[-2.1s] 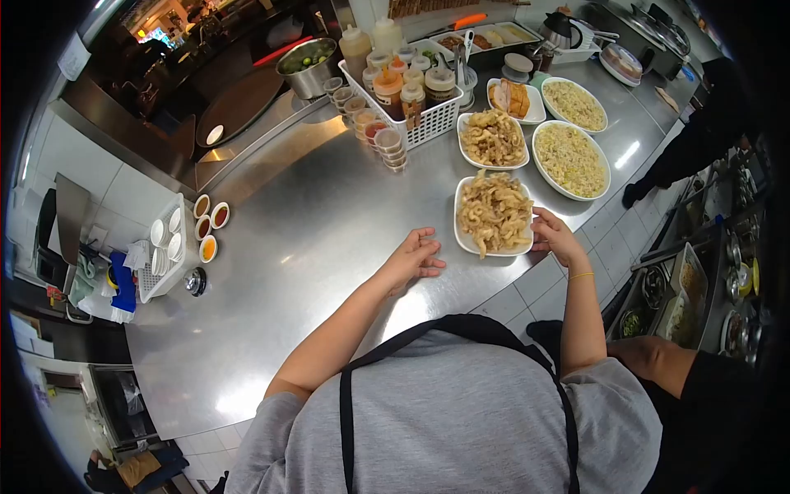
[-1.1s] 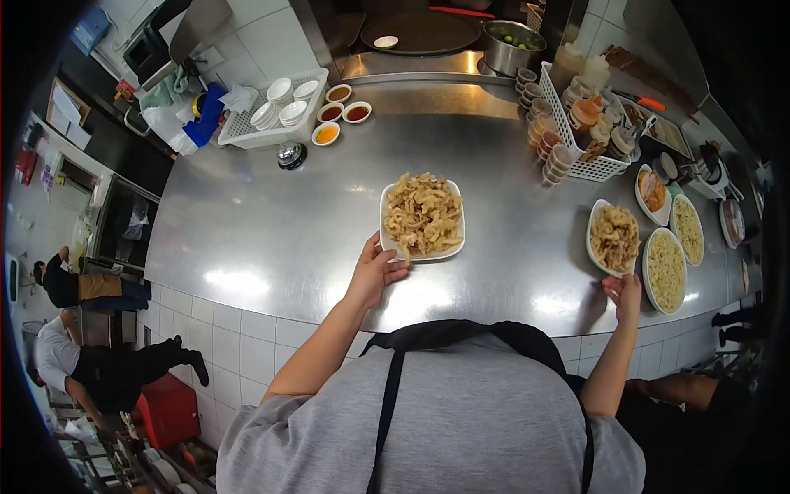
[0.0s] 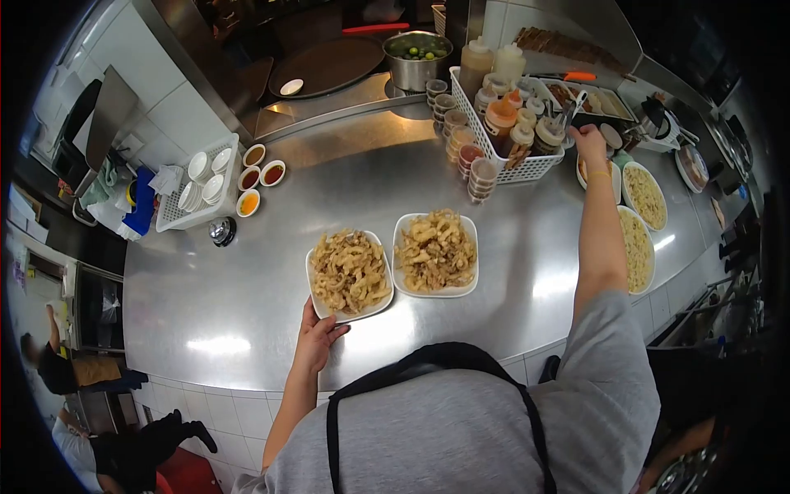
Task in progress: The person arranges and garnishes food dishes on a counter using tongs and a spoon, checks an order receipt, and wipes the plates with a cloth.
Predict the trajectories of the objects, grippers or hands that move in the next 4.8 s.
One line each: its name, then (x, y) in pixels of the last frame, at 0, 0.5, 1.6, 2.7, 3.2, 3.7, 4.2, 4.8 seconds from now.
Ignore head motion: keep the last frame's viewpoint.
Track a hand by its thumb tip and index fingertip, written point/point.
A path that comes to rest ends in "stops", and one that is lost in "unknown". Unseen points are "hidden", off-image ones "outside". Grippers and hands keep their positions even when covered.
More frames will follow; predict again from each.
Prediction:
white square bowl of fried strips: (349, 274) (349, 275) (360, 268) (339, 297) (332, 312) stops
metal tongs: hidden (589, 109) (634, 132) (606, 205) (404, 287) (536, 258) (395, 235) (330, 252)
green cloth: (621, 159) (621, 159) (622, 159) (554, 270) (499, 276) stops
left hand: (332, 318)/(319, 292) (329, 317)/(317, 290) (336, 312)/(328, 291) (310, 326)/(311, 302) (303, 336)/(307, 309) stops
right hand: (570, 126)/(583, 129) (573, 117)/(590, 118) (626, 157)/(629, 158) (590, 240)/(585, 217) (406, 267)/(402, 251) (518, 263)/(530, 253) (382, 255)/(381, 231) (329, 282)/(323, 269)

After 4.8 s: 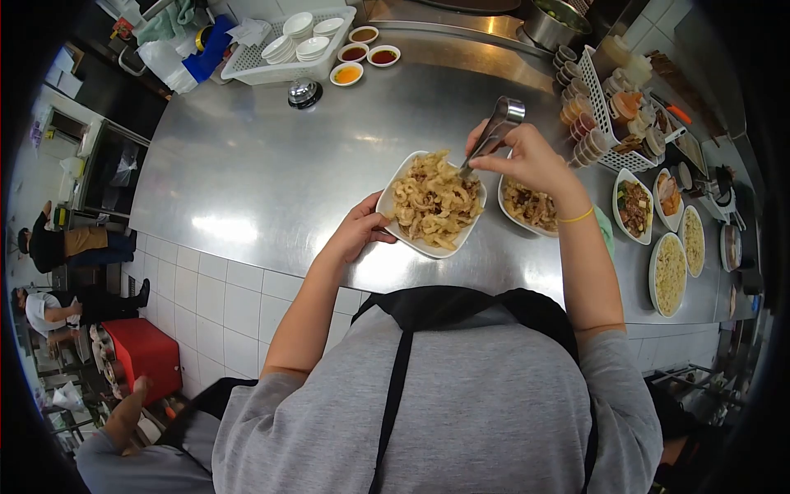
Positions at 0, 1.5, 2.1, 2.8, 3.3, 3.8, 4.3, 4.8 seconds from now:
metal tongs: (491, 136) (453, 172) (464, 180) (601, 150) (604, 158) (605, 161) (704, 163) hidden
left hand: (387, 221)/(394, 194) (390, 219)/(396, 193) (388, 221)/(396, 195) (365, 209)/(354, 181) (515, 220)/(500, 178) (520, 222)/(494, 181) (505, 228)/(489, 174) (356, 237)/(338, 223)
right hand: (477, 165)/(473, 150) (444, 204)/(436, 182) (451, 211)/(446, 188) (585, 156)/(590, 149) (587, 168)/(589, 162) (586, 171)/(589, 163) (690, 149)/(695, 160) (674, 166)/(671, 171)

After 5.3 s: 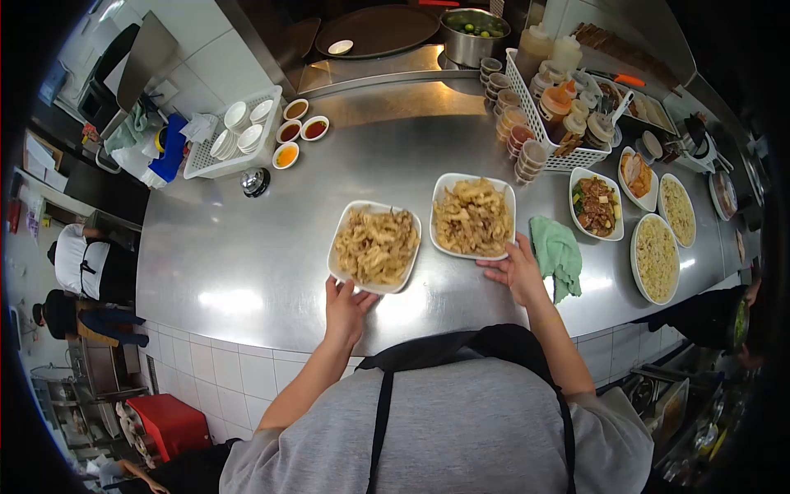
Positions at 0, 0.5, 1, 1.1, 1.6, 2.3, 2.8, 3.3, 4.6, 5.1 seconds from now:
white square bowl of fried strips: (375, 247) (378, 160) (379, 162) (375, 169) (376, 214) (377, 209) (380, 208) (380, 195) stops
white square bowl of fried strips: (474, 217) (455, 135) stops
metal tongs: hidden hidden hidden hidden hidden hidden hidden (636, 112) (691, 157) (704, 261)
green cloth: (558, 256) (558, 256) (499, 246) (472, 239) (387, 165) (437, 242) (460, 233) stops
piece of fried food: hidden hidden hidden hidden hidden (365, 318) (365, 318) (367, 323) (652, 119) (653, 138)
left hand: (350, 280)/(344, 269) (364, 191)/(356, 189) (347, 182)/(353, 181) (341, 187)/(349, 191) (330, 221)/(337, 225) (341, 226)/(347, 226) (342, 220)/(348, 233) (373, 344)/(375, 303) (653, 125)/(652, 108) (656, 142)/(650, 129)
right hand: (510, 240)/(506, 230) (497, 164)/(498, 170) (510, 254)/(506, 239) (478, 239)/(478, 219) (406, 187)/(382, 187) (436, 222)/(427, 212) (454, 217)/(457, 203) (627, 119)/(637, 123) (698, 161)/(697, 162) (712, 276)/(713, 273)

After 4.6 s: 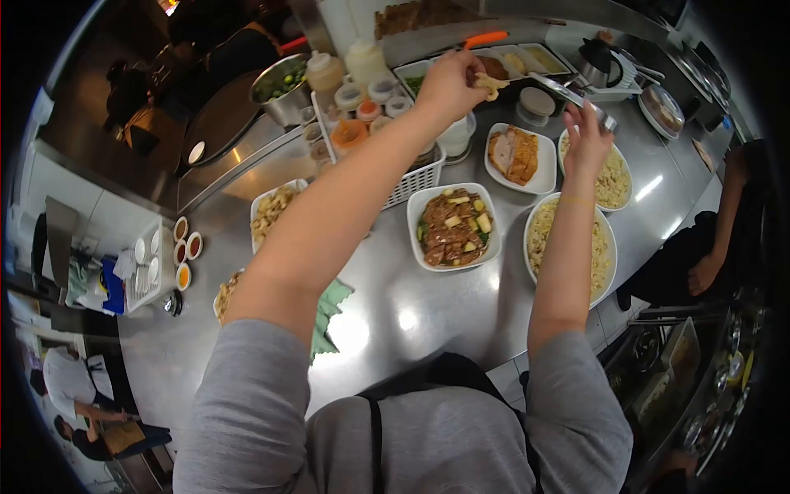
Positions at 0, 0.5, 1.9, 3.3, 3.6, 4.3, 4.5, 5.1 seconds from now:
white square bowl of fried strips: (230, 296) (230, 296) (230, 296) (242, 312) (244, 327) (245, 324) (253, 335) (232, 299)
metal tongs: (574, 101) (633, 243) (483, 74) hidden hidden hidden hidden hidden
green cloth: (328, 314) (328, 314) (328, 314) (282, 387) (298, 347) (304, 353) (306, 346) (304, 296)
piece of fried food: (489, 84) (536, 93) hidden hidden hidden hidden hidden hidden
left hand: (485, 93)/(477, 72) (539, 96)/(526, 85) (242, 414)/(233, 398) (223, 321)/(233, 319) (221, 334)/(232, 329) (227, 337)/(236, 333) (232, 348)/(243, 343) (216, 317)/(227, 313)
right hand: (585, 103)/(587, 104) (650, 263)/(653, 253) (461, 82)/(489, 79) (257, 394)/(244, 388) (274, 336)/(266, 313) (288, 336)/(273, 330) (277, 315)/(262, 304) (301, 275)/(284, 275)

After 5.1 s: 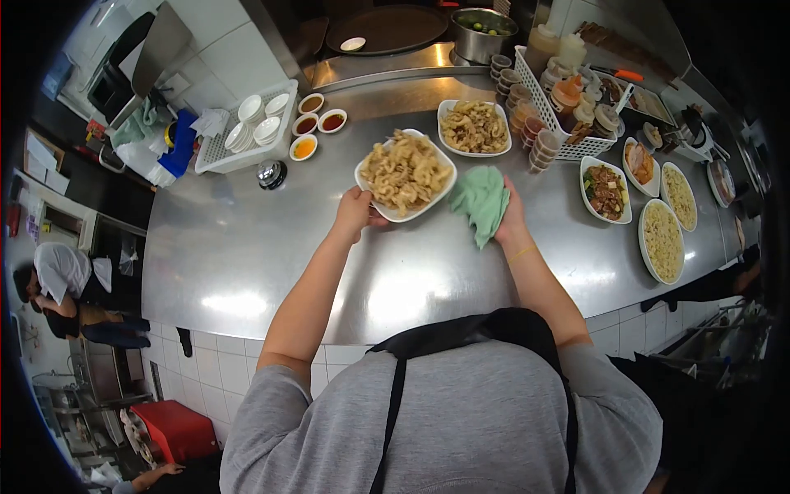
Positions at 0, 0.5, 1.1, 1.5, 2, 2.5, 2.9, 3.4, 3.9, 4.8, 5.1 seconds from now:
white square bowl of fried strips: (405, 175) (393, 121) (393, 107) stops
white square bowl of fried strips: (474, 128) (467, 103) (463, 97) stops
green cloth: (479, 201) (477, 150) (568, 239) (580, 238) (525, 284) (518, 282) stops
white square bowl of beef stir-fry: (605, 190) (605, 190) (605, 190) (604, 191) (517, 217) (443, 226) (428, 227) stops
squeeze bottle of brown sauce: (580, 123) (580, 123) (580, 123) (580, 123) (580, 123) (583, 121) (593, 112) (484, 185) (448, 190) (580, 103) (579, 123)
left hand: (370, 190)/(379, 192) (376, 136)/(385, 141) (402, 139)/(389, 139) (455, 175)/(437, 157) (464, 217)/(462, 211) (394, 238)/(401, 236) (381, 239)/(388, 234) stops
right hand: (502, 176)/(479, 172) (498, 126)/(484, 122) (589, 212)/(574, 211) (604, 214)/(591, 213) (535, 249)/(525, 250) (585, 106)/(596, 103) (591, 99)/(608, 85) (495, 202)/(465, 167) (455, 180)/(439, 174) (572, 105)/(592, 84) (569, 120)/(584, 105)

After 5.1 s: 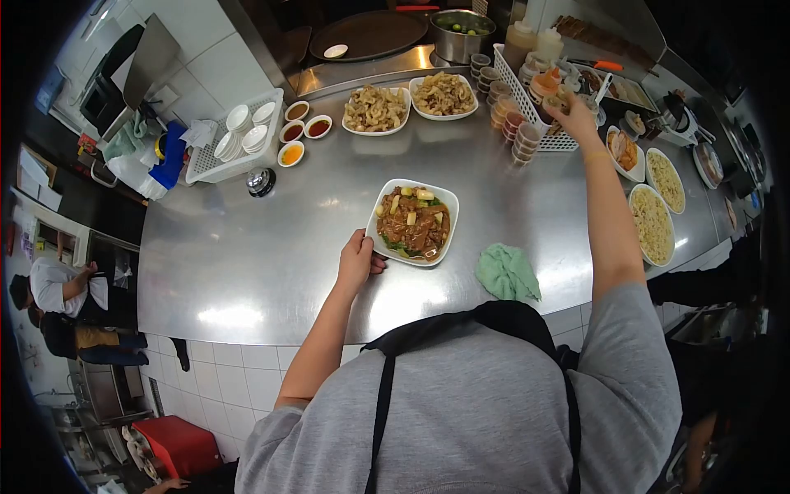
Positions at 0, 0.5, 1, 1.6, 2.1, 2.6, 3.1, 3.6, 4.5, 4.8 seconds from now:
green cloth: (507, 272) (495, 255) (414, 226) (468, 204) (481, 213) (495, 222) (461, 153) (465, 170) stops
white square bowl of beef stir-fry: (412, 222) (418, 226) (460, 253) (436, 241) (434, 242) (404, 203) (377, 162) (377, 149) stops
round white plate of fried rice: (652, 225) (652, 225) (652, 225) (652, 225) (652, 225) (652, 225) (652, 225) (652, 225) (595, 240) (480, 259)
left hand: (368, 235)/(375, 233) (377, 240)/(384, 242) (410, 251)/(418, 255) (391, 239)/(397, 239) (388, 239)/(394, 238) (365, 218)/(373, 217) (350, 185)/(356, 186) (355, 189)/(358, 189) (415, 292)/(414, 282) (392, 280)/(397, 276)
right hand: (548, 110)/(562, 95) (491, 258)/(487, 235) (456, 228)/(432, 222) (442, 185)/(435, 184) (456, 210)/(454, 198) (488, 198)/(483, 190) (455, 125)/(462, 112) (533, 173)/(530, 171) (596, 281)/(584, 280) (520, 296)/(510, 284)

